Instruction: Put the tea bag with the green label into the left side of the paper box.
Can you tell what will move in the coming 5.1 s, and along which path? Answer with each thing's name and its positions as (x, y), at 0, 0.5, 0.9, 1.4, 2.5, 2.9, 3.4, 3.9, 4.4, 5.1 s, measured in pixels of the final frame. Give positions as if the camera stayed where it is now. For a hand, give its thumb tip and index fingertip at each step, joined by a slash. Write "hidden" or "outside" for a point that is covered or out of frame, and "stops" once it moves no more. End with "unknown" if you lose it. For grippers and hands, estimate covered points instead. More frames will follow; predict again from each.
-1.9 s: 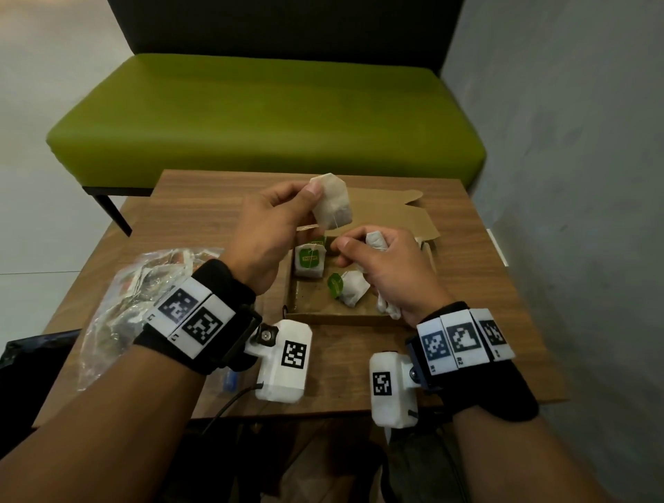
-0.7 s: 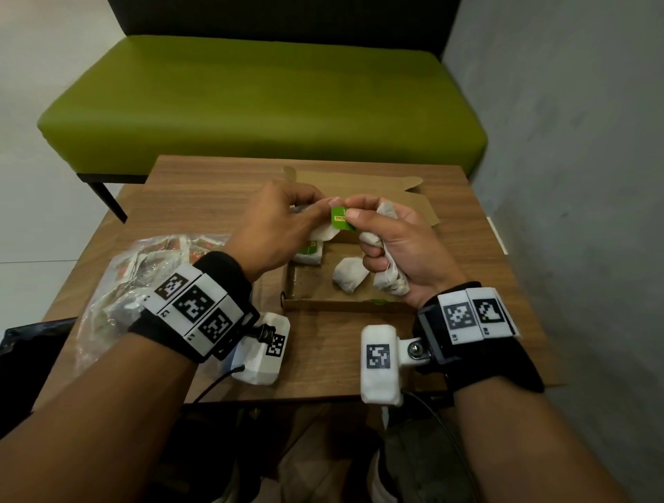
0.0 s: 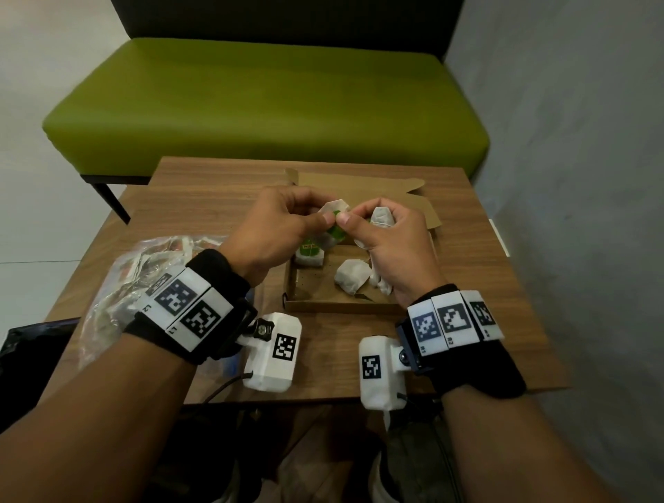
tea bag with green label: (334, 218) (323, 241) (309, 252) (311, 255) stops
tea bag with green label: (353, 275) (353, 275) hidden hidden (327, 214) (309, 175) (348, 186) (331, 175) (327, 172) (324, 217)
bunch of tea bags: (381, 249) (361, 267) (349, 266) (351, 269) (417, 255) (415, 261) (384, 251) (371, 258) (371, 263) (391, 255)
left hand: (332, 218)/(341, 208) (322, 237)/(321, 237) (308, 238)/(303, 242) (307, 233)/(300, 225) (323, 197)/(320, 204) (301, 159)/(302, 167) (336, 174)/(337, 176) (313, 160)/(322, 173) (314, 154)/(323, 169) (338, 204)/(332, 221)
right hand: (336, 216)/(348, 223) (320, 250)/(328, 264) (312, 260)/(320, 262) (319, 234)/(322, 248) (397, 210)/(407, 215) (396, 227)/(396, 214) (354, 208)/(349, 206) (340, 210)/(326, 227) (334, 211)/(331, 240) (360, 204)/(357, 199)

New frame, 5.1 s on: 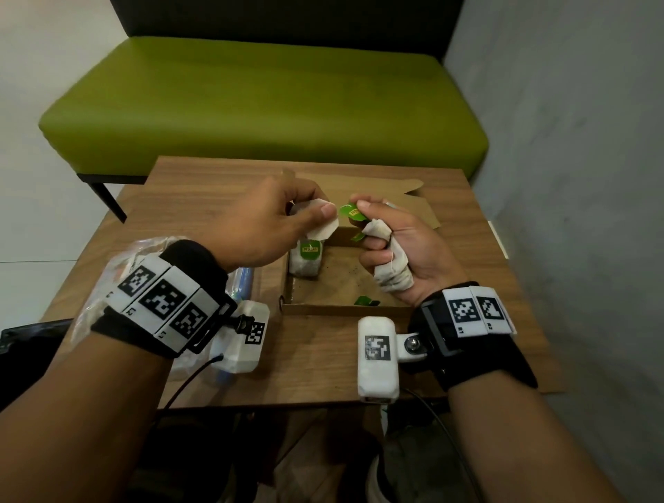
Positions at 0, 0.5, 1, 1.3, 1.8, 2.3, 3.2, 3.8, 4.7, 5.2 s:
tea bag with green label: (321, 219) (321, 219) (314, 215) (310, 228) (314, 234) (303, 266) stops
tea bag with green label: hidden hidden hidden hidden hidden hidden hidden (353, 234) (334, 225) (331, 199)
bunch of tea bags: (389, 257) (369, 254) (368, 260) (362, 263) (360, 263) (347, 281) (364, 251) (371, 260) (384, 258) (387, 257)
left hand: (335, 205)/(330, 222) (329, 179)/(320, 222) (325, 209)/(320, 209) (322, 202)/(325, 196) (317, 213)/(328, 198) (312, 251)/(317, 246) (351, 206)/(341, 219) (349, 228)/(345, 218) (325, 231)/(328, 206) (333, 197)/(320, 202)
right hand: (358, 205)/(354, 201) (331, 209)/(342, 213) (327, 217)/(328, 224) (324, 236)/(332, 238) (321, 228)/(323, 238) (314, 272)/(317, 276) (378, 186)/(343, 216) (349, 206)/(351, 212) (367, 195)/(361, 190) (367, 198)/(369, 201)

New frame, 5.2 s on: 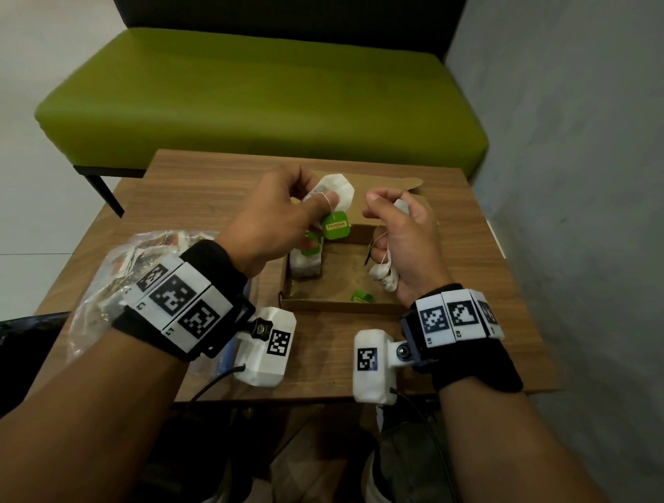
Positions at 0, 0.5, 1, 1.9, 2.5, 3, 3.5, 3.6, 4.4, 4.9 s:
tea bag with green label: (332, 195) (352, 202) (350, 210) (337, 182) (317, 179) (323, 197) (323, 229) (321, 228) (330, 215) (324, 221)
bunch of tea bags: (387, 254) (388, 252) (388, 249) (366, 255) (349, 229) (366, 251) (374, 246) (377, 246) (366, 251) (372, 256)
left hand: (335, 193)/(321, 198) (316, 191)/(329, 195) (353, 200)/(355, 198) (327, 156)/(330, 172) (305, 164)/(311, 172) (318, 189)/(322, 197) (328, 224)/(334, 222) (324, 220)/(330, 224) (327, 197)/(322, 187) (321, 214)/(323, 201)
right hand: (369, 194)/(370, 198) (362, 201)/(370, 209) (359, 198)/(355, 199) (325, 224)/(328, 195) (312, 224)/(308, 234) (326, 220)/(319, 217) (334, 205)/(340, 208) (339, 203)/(341, 206) (330, 208)/(340, 208) (333, 219)/(334, 209)

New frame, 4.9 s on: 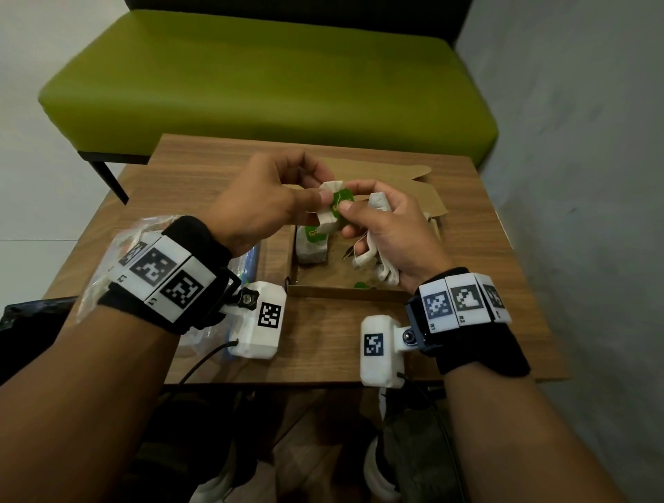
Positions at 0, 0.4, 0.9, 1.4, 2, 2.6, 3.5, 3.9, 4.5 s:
tea bag with green label: (332, 205) (316, 248) (306, 245) (314, 242) hidden hidden (306, 242) stops
tea bag with green label: hidden hidden hidden hidden hidden hidden (343, 165) (345, 188) (336, 203)
bunch of tea bags: (380, 243) (364, 267) (334, 256) (382, 264) (385, 223) (365, 217) (386, 228) (383, 212) (391, 184)
left hand: (329, 199)/(331, 185) (318, 235)/(321, 229) (309, 223)/(300, 222) (315, 217)/(303, 220) (395, 260)/(376, 226) (366, 204)/(355, 210) (332, 174)/(331, 169) (347, 177)/(343, 177) (339, 181)/(339, 184)
right hand: (341, 204)/(341, 194) (320, 249)/(328, 255) (305, 264)/(306, 263) (349, 189)/(340, 219) (399, 161)/(368, 190) (367, 180)/(334, 191) (370, 190)/(369, 176) (354, 178)/(356, 179) (351, 174)/(355, 173)

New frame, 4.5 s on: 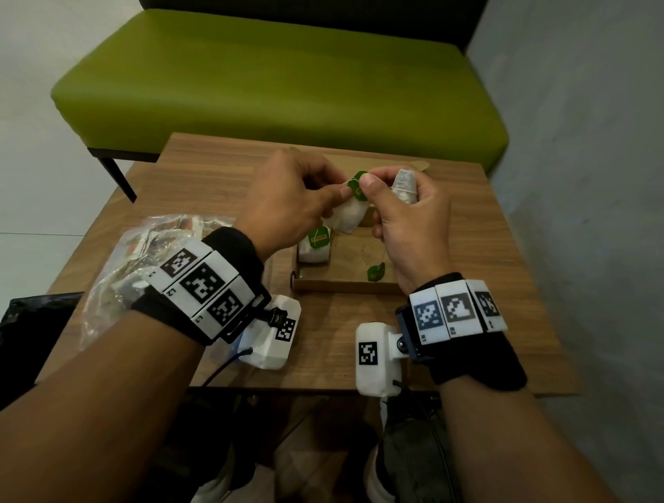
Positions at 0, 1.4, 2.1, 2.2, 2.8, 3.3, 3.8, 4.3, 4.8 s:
tea bag with green label: (349, 208) (315, 251) stops
tea bag with green label: hidden hidden hidden hidden (344, 197) (344, 208) (343, 198) (345, 223) (329, 174)
bunch of tea bags: (404, 190) (355, 244) (364, 222) (371, 232) (397, 250) (395, 259) (391, 246) (387, 232) (383, 219)
left hand: (351, 185)/(350, 188) (318, 226)/(314, 226) (347, 187)/(334, 197) (373, 193)/(361, 202) (343, 209)/(338, 189) (358, 217)/(349, 191) (347, 186)/(344, 186) (353, 199)/(351, 211) (321, 156)/(323, 166)
right hand: (363, 179)/(367, 178) (327, 256)/(336, 262) (381, 165)/(340, 224) (401, 159)/(344, 212) (363, 196)/(358, 202) (349, 205)/(353, 207) (363, 199)/(359, 203) (377, 187)/(367, 195) (344, 213)/(341, 216)

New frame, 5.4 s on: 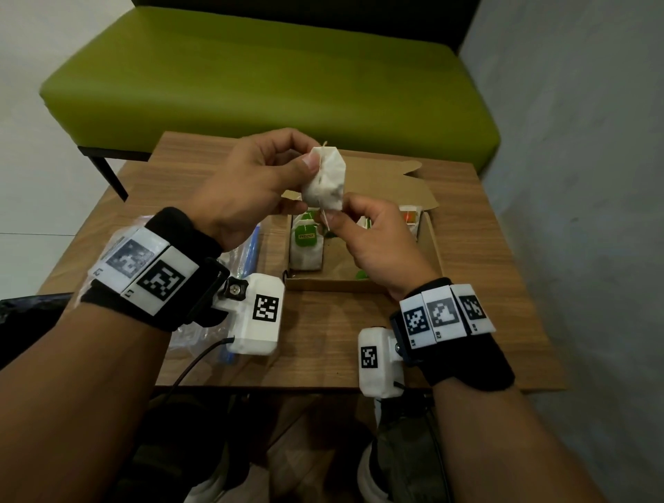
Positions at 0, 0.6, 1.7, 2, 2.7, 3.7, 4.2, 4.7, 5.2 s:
tea bag with green label: (325, 178) (315, 178) (314, 177) (322, 182) (314, 233) (304, 261) stops
bunch of tea bags: (365, 222) (361, 219) (368, 211) (374, 210) (360, 235) (375, 241) (366, 253) (381, 259) (389, 257)
left hand: (321, 157)/(324, 165) (307, 160)/(319, 161) (310, 154)/(308, 163) (314, 165)/(316, 172) (325, 241)/(316, 227) (373, 227)/(370, 200) (362, 215)/(355, 216) (328, 184)/(329, 165) (339, 146)/(322, 174)
right hand: (324, 208)/(316, 214) (311, 211)/(314, 213) (322, 211)/(335, 196) (331, 199)/(340, 192) (315, 239)/(325, 244) (410, 157)/(334, 185) (381, 166)/(319, 195) (346, 190)/(341, 198) (337, 191)/(344, 192)

